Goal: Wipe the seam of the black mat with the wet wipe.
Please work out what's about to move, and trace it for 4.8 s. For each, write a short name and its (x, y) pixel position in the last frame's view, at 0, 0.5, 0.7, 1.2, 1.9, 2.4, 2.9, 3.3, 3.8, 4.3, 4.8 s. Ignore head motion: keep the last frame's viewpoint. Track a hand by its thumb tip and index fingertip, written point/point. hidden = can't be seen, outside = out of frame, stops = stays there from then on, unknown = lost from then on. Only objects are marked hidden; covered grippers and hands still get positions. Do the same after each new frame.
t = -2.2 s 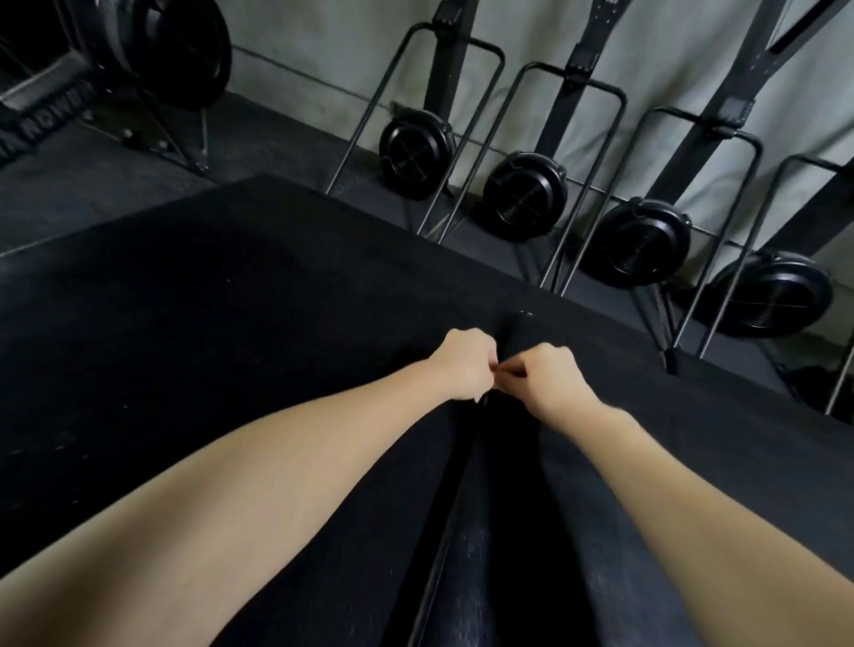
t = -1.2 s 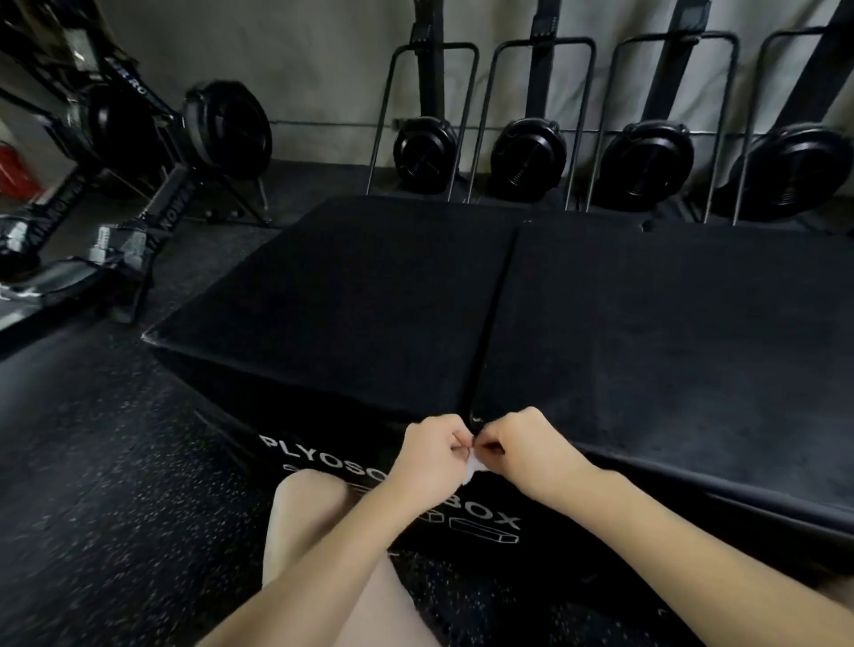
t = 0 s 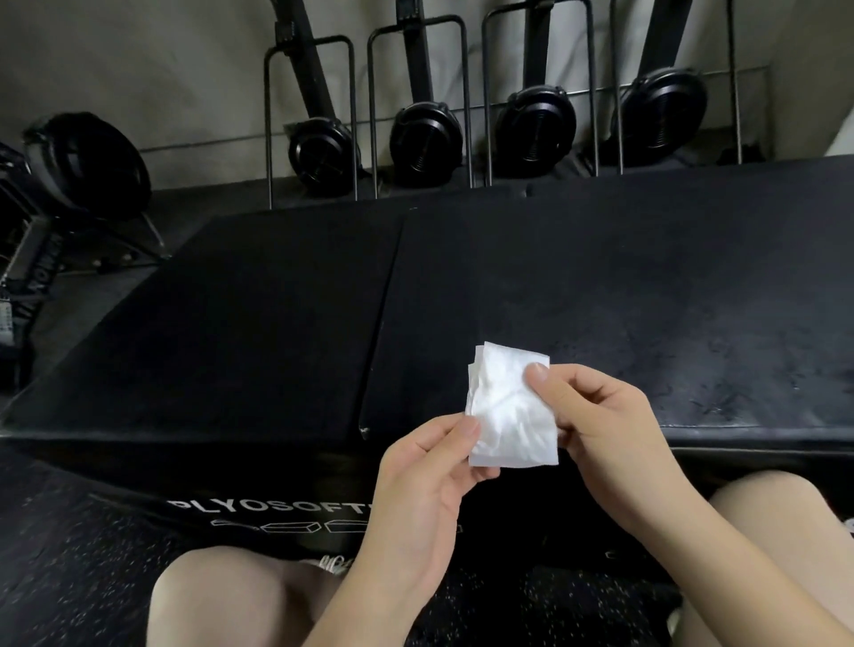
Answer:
white wet wipe: (512, 407) (517, 395) (527, 387) (516, 401) (501, 403) (506, 399) (506, 400) (507, 409) (500, 381) (500, 388) (506, 403)
left hand: (469, 422)/(491, 424) (486, 389)/(500, 398) (507, 379)/(514, 368) (484, 425)/(513, 418) (494, 400)/(498, 404) (493, 393)/(499, 400) (484, 382)/(488, 396) (500, 411)/(509, 408) (482, 378)/(491, 385) (472, 399)/(494, 400) (471, 414)/(499, 412)
right hand: (532, 373)/(521, 399) (533, 362)/(527, 379) (552, 390)/(561, 386) (580, 406)/(551, 395) (505, 407)/(495, 400) (514, 398)/(514, 393) (508, 408)/(509, 390) (516, 414)/(508, 405) (506, 387)/(506, 388) (513, 391)/(511, 399) (513, 403)/(510, 413)

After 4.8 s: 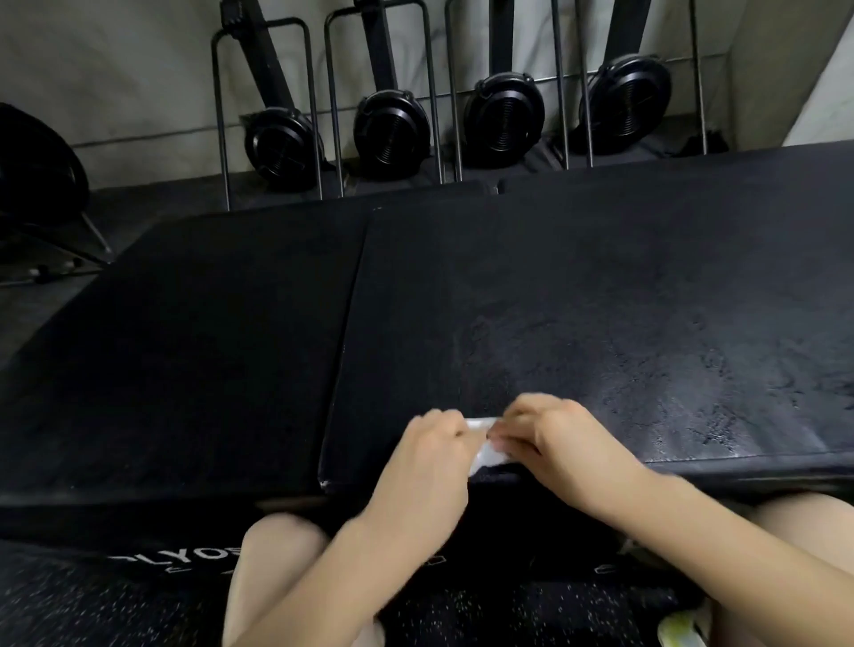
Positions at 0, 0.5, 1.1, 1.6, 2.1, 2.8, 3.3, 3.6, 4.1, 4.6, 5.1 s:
white wet wipe: (486, 443) (480, 418) (495, 477) (354, 486) (490, 479) (478, 403) (472, 352) (475, 338) (463, 276) (469, 279) (463, 263)
left hand: (447, 458)/(479, 452) (461, 417)/(485, 419) (480, 503)/(493, 489) (344, 503)/(356, 485) (475, 495)/(491, 482) (443, 437)/(464, 440) (441, 355)/(463, 358) (447, 340)/(473, 346) (442, 276)/(460, 280) (448, 293)/(461, 304) (443, 258)/(458, 261)
right hand: (494, 445)/(491, 454) (493, 416)/(486, 422) (518, 487)/(511, 479) (414, 543)/(391, 530) (509, 483)/(508, 492) (481, 422)/(498, 426) (468, 355)/(482, 365) (486, 346)/(485, 353) (472, 280)/(473, 289) (479, 288)/(482, 295) (467, 266)/(478, 274)

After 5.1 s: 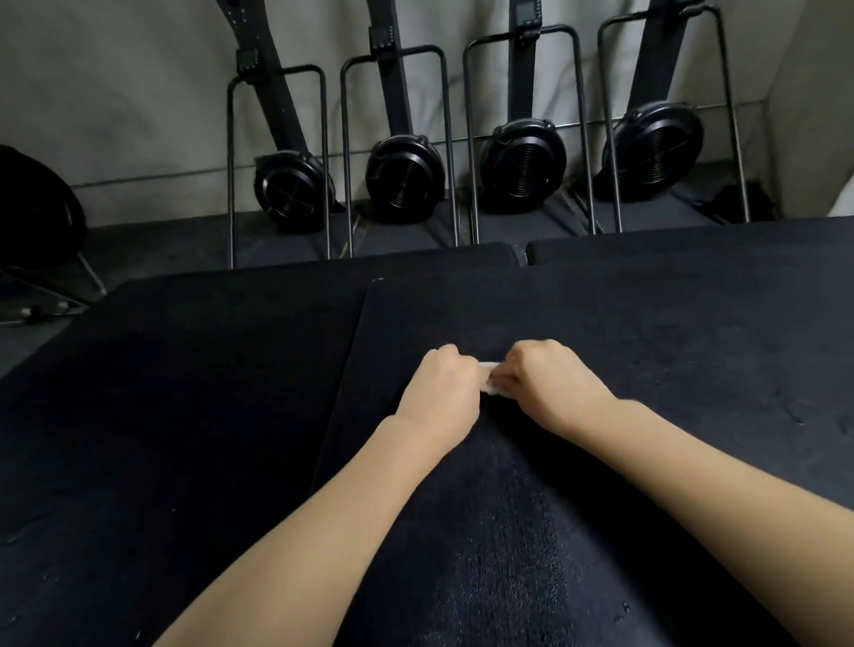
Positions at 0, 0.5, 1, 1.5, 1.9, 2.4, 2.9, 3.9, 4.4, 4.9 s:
white wet wipe: (488, 378) (487, 344) (481, 340) (478, 304) (471, 297) (472, 298) (469, 272) (513, 306) (542, 329) (538, 323)
left hand: (461, 374)/(482, 374) (460, 340)/(473, 348) (454, 333)/(466, 346) (456, 298)/(464, 307) (449, 297)/(458, 299) (448, 296)/(456, 300) (448, 268)/(456, 269) (512, 293)/(520, 300) (515, 325)/(525, 331) (516, 316)/(523, 321)
right hand: (494, 379)/(509, 391) (493, 351)/(491, 356) (487, 340)/(493, 350) (486, 307)/(494, 312) (472, 300)/(481, 307) (474, 301)/(480, 305) (473, 275)/(467, 281) (546, 299)/(551, 301) (532, 334)/(551, 342) (540, 327)/(548, 337)

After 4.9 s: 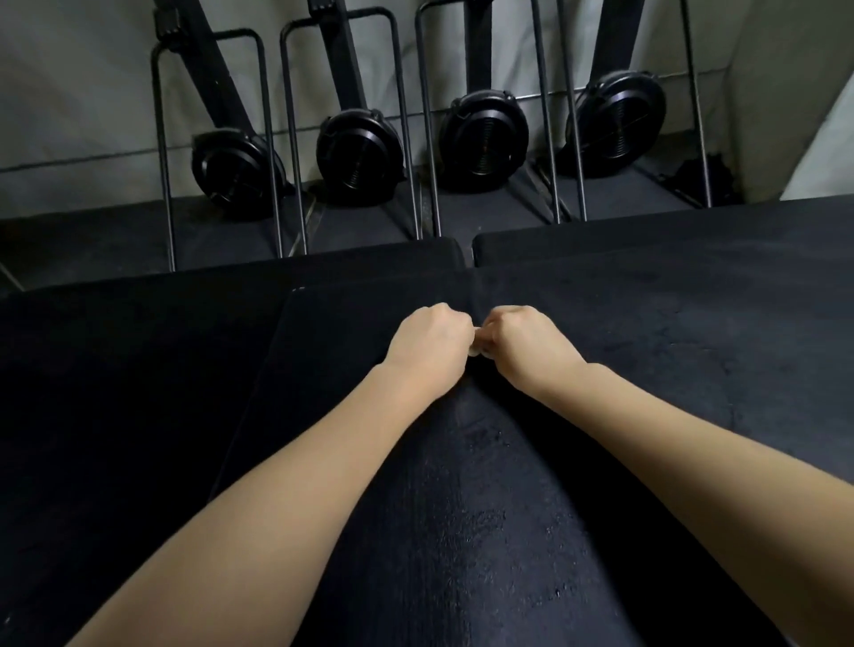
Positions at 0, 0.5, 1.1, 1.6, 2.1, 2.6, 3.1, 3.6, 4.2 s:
white wet wipe: (474, 341) (502, 485) (493, 486) outside outside outside outside outside outside
left hand: (447, 337)/(454, 343) (462, 494)/(475, 504) (457, 504)/(491, 495) outside outside outside outside outside outside
right hand: (477, 345)/(488, 354) (508, 490)/(521, 498) (510, 490)/(509, 491) outside outside outside outside outside outside

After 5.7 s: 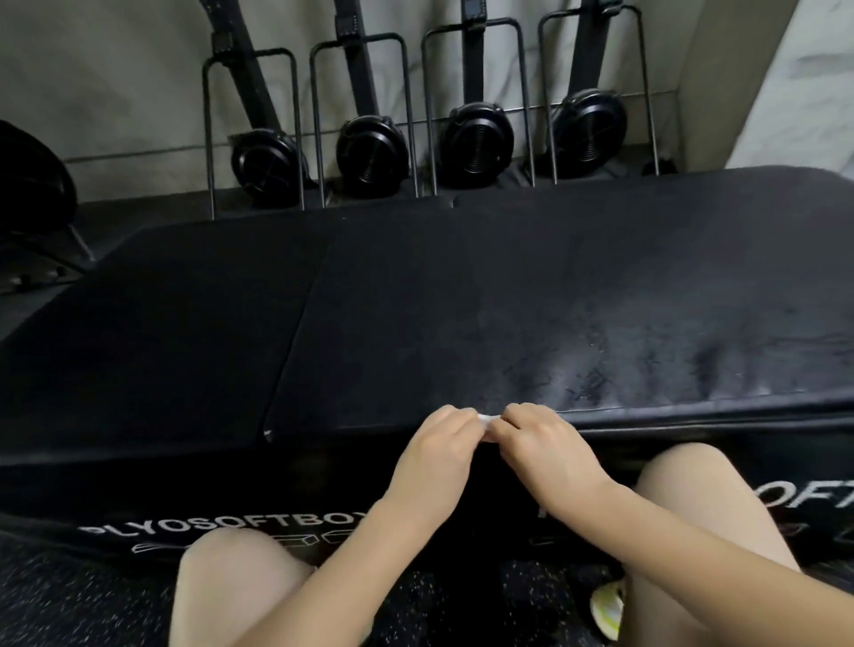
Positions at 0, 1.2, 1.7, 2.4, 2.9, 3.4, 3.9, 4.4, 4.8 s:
white wet wipe: (487, 424) (528, 402) (514, 362) (504, 297) (422, 413) (428, 432) (424, 461) (420, 372) (420, 365)
black padded mat: (554, 291) (554, 291) (554, 291) (556, 261) (533, 319) (515, 325) stops
left hand: (474, 429)/(490, 427) (497, 445)/(517, 438) (531, 423)/(518, 376) (470, 345)/(513, 303) (392, 480)/(430, 423) (416, 424)/(437, 416) (389, 480)/(423, 479) (396, 382)/(422, 375) (386, 378)/(411, 378)
right hand: (522, 456)/(503, 447) (533, 411)/(533, 412) (525, 408)/(518, 373) (562, 349)/(526, 302) (469, 482)/(430, 428) (428, 437)/(427, 430) (429, 473)/(424, 468) (426, 380)/(427, 387) (431, 376)/(437, 381)

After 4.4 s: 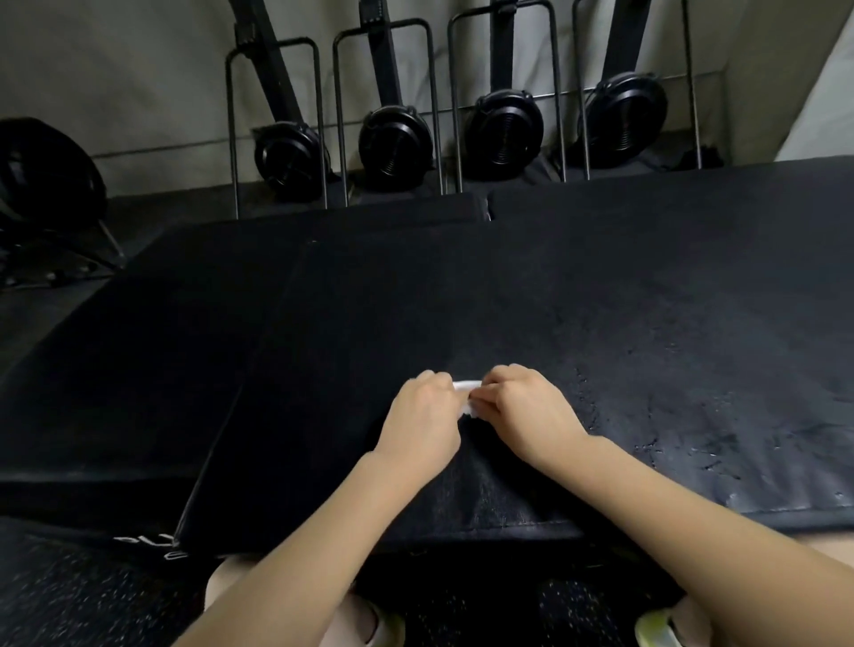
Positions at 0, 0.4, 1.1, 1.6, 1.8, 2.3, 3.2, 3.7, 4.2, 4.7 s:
white wet wipe: (467, 396) (466, 387) (466, 372) (458, 307) (463, 332) (458, 277) (450, 247) (453, 266) (434, 231) (475, 230)
left hand: (442, 407)/(469, 399) (430, 401)/(456, 401) (433, 393)/(460, 389) (434, 311)/(455, 311) (437, 334)/(462, 333) (431, 282)/(448, 287) (426, 253)/(443, 256) (428, 267)/(453, 267) (413, 234)/(430, 234) (457, 233)/(463, 236)
right hand: (473, 404)/(475, 412) (477, 398)/(485, 405) (481, 376)/(487, 388) (468, 308)/(470, 314) (473, 336)/(479, 344) (465, 279)/(472, 285) (459, 245)/(467, 252) (460, 264)/(464, 272) (442, 232)/(451, 236) (477, 233)/(492, 235)

